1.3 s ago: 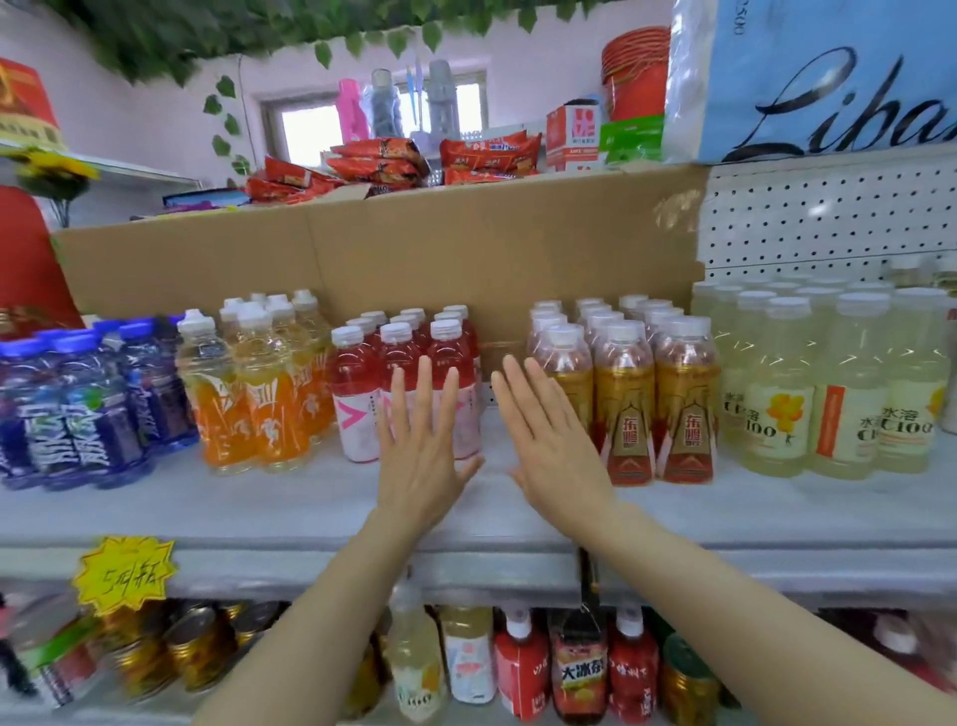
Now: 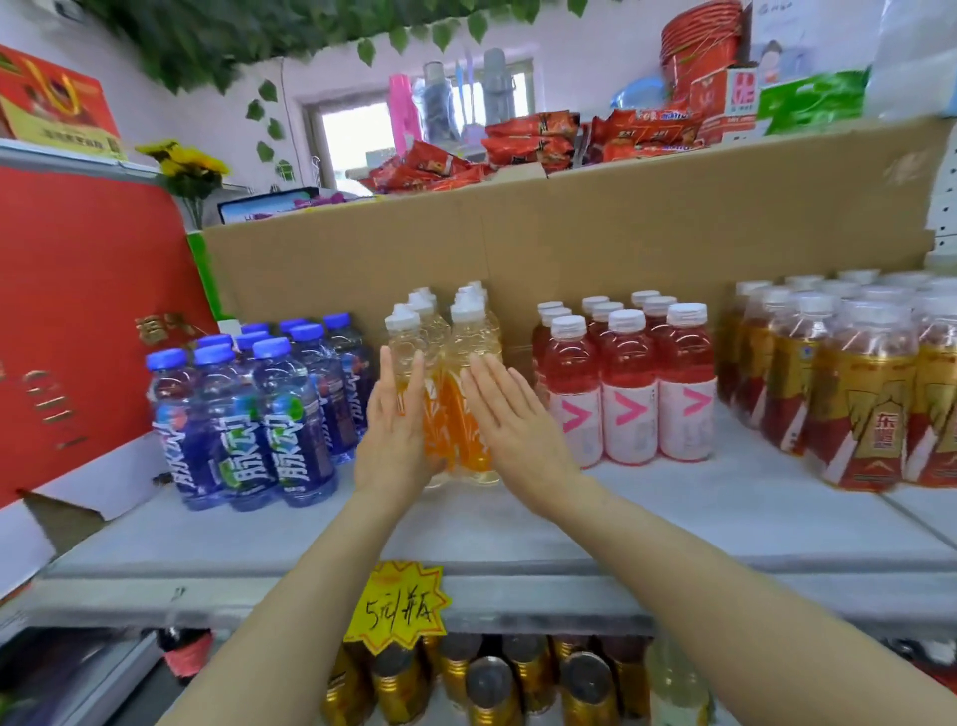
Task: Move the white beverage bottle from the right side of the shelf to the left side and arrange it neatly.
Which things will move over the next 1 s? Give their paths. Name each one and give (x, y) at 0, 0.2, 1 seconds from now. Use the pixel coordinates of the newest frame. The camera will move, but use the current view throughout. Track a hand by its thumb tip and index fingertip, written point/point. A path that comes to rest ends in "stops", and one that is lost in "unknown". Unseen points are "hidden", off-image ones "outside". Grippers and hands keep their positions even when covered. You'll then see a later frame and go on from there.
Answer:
left hand: (455, 459)/(414, 354) (445, 441)/(412, 353) (261, 484)/(192, 396)
right hand: (506, 418)/(475, 371) (493, 418)/(469, 368) (296, 478)/(281, 396)

